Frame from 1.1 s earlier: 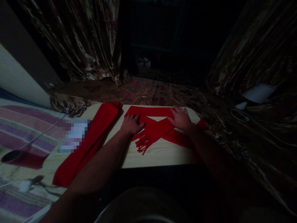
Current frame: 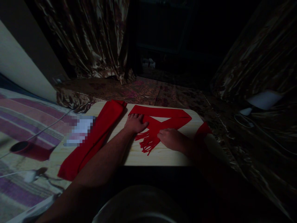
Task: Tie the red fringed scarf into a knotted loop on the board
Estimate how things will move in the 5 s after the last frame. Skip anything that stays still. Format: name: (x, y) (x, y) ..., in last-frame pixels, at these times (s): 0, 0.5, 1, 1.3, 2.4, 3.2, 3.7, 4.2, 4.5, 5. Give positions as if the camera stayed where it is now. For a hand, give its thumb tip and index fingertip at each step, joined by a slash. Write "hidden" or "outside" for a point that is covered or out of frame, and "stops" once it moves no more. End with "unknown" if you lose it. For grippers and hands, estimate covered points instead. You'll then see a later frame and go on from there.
red fringed scarf: (160, 126) (162, 129) (163, 129) (163, 129) (164, 131) (166, 132) stops
left hand: (148, 122)/(143, 115) (148, 122)/(143, 115) (148, 122)/(142, 115) (148, 122)/(142, 115) (147, 121)/(141, 116) (169, 141)/(168, 126) (167, 143)/(167, 130) (167, 146)/(167, 130) (166, 145)/(167, 129) (164, 140)/(165, 127)
right hand: (162, 138)/(160, 139) (171, 134)/(169, 135) (177, 130)/(173, 128) (177, 127)/(176, 128) (176, 146)/(170, 144) (166, 137)/(161, 131) (175, 119)/(177, 113) (178, 117)/(179, 114) (179, 116)/(182, 113) (180, 117)/(184, 112)

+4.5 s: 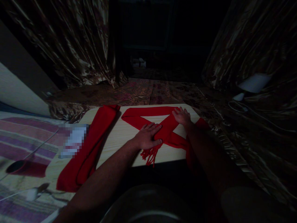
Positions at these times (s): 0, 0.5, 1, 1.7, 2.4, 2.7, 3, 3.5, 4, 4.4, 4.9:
left hand: (162, 141)/(162, 126) (160, 137)/(159, 125) (156, 132)/(154, 128) (157, 132)/(157, 125) unknown
right hand: (173, 111)/(175, 108) (174, 112)/(177, 107) (173, 113)/(175, 109) (178, 143)/(178, 138) (191, 141)/(187, 140) (202, 135)/(202, 137) (183, 123)/(177, 120) (158, 130)/(157, 127) (173, 129)/(170, 127) (179, 117)/(178, 117) (166, 112)/(167, 109)

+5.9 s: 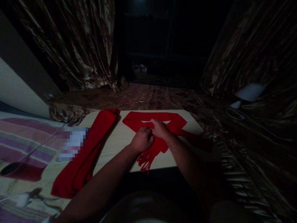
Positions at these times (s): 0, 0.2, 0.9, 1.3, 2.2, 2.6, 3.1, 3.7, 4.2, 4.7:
left hand: (152, 136)/(152, 136) (152, 136)/(152, 136) (152, 136)/(150, 135) (151, 136)/(150, 134) (151, 136)/(150, 134) (152, 136)/(151, 135) (152, 137)/(151, 134) (152, 137)/(151, 133) (151, 136)/(149, 125) (143, 124)/(139, 120)
right hand: (150, 128)/(150, 125) (156, 127)/(155, 121) (184, 115)/(179, 114) (169, 125)/(172, 123) (165, 120)/(161, 120) (157, 116)/(155, 116) (154, 117)/(152, 117) (153, 117)/(152, 117) (148, 109)/(146, 105) (150, 123)/(149, 118)

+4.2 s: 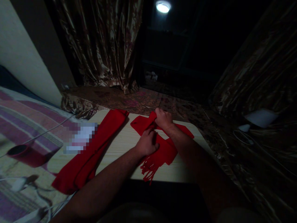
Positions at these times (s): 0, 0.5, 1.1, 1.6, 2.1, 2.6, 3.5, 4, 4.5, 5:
left hand: (157, 145)/(156, 133) (151, 131)/(148, 126) (149, 131)/(145, 125) (148, 131)/(143, 123) (145, 129)/(142, 127) (141, 121)/(140, 120) (141, 123)/(139, 124) (140, 143)/(141, 137) (139, 140)/(140, 133) (139, 141)/(140, 134)
right hand: (158, 116)/(157, 113) (157, 130)/(157, 126) (175, 134)/(173, 130) (178, 123)/(177, 121) (180, 129)/(177, 125) (179, 125)/(173, 120) (188, 137)/(186, 132) (188, 144)/(187, 142) (186, 145)/(185, 144) (185, 144)/(185, 144)

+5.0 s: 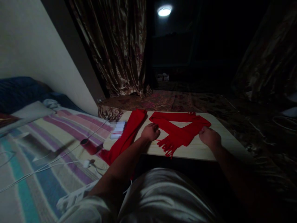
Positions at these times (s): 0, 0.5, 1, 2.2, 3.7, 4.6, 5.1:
red fringed scarf: (178, 132) (178, 132) (178, 132) (176, 131) (170, 133) stops
right hand: (201, 131)/(202, 132) (201, 131)/(202, 132) (201, 131)/(201, 132) (187, 128)/(185, 124) (185, 118)/(182, 114) (185, 115)/(186, 114) (193, 117)/(192, 116)

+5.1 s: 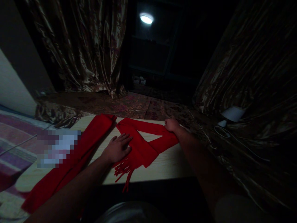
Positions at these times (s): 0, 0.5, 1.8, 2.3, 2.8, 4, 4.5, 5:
left hand: (130, 147)/(133, 137) (130, 147)/(132, 137) (130, 147)/(132, 137) (130, 147)/(132, 137) (130, 148)/(132, 137) (130, 147)/(132, 137) (145, 140)/(146, 132) (145, 139)/(145, 134)
right hand: (165, 127)/(165, 126) (160, 130)/(159, 131) (158, 128)/(158, 129) (158, 128)/(158, 129) (158, 130)/(157, 130) (152, 129)/(153, 131) (151, 130)/(151, 131) (151, 127)/(151, 129)

